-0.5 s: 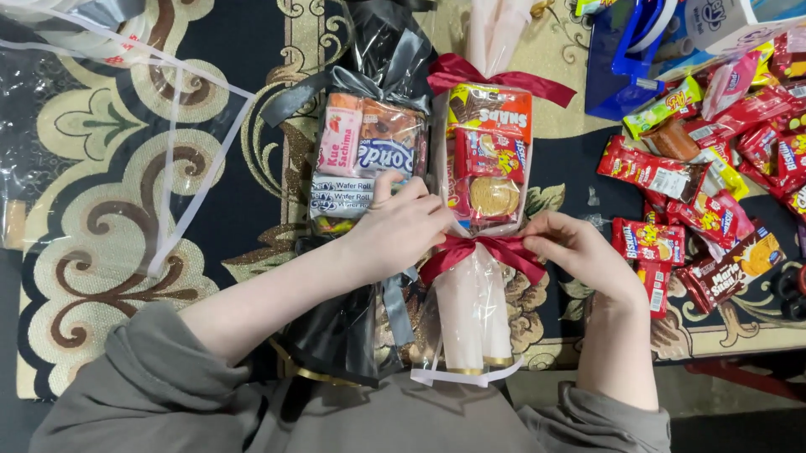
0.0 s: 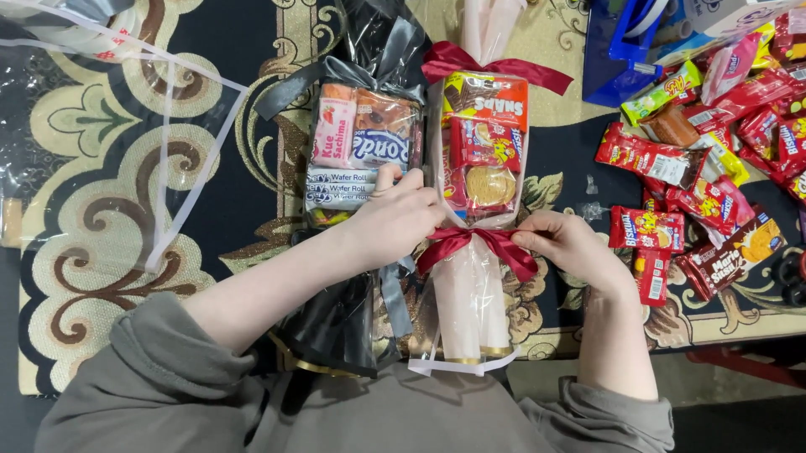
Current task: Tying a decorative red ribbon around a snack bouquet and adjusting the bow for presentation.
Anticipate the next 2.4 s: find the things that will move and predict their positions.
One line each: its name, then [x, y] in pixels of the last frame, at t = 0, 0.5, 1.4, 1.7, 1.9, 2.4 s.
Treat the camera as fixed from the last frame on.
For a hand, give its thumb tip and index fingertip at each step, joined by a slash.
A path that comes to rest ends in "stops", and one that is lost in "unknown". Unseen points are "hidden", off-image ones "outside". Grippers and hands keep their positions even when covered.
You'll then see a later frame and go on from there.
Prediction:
left hand: [438, 225]/[432, 224] [454, 231]/[440, 238] [337, 81]/[347, 70] [323, 67]/[335, 60] [212, 36]/[205, 15] [293, 81]/[292, 56]
right hand: [512, 239]/[514, 243] [516, 212]/[514, 215] [411, 64]/[427, 64] [402, 84]/[413, 72] [596, 19]/outside [563, 94]/[565, 93]

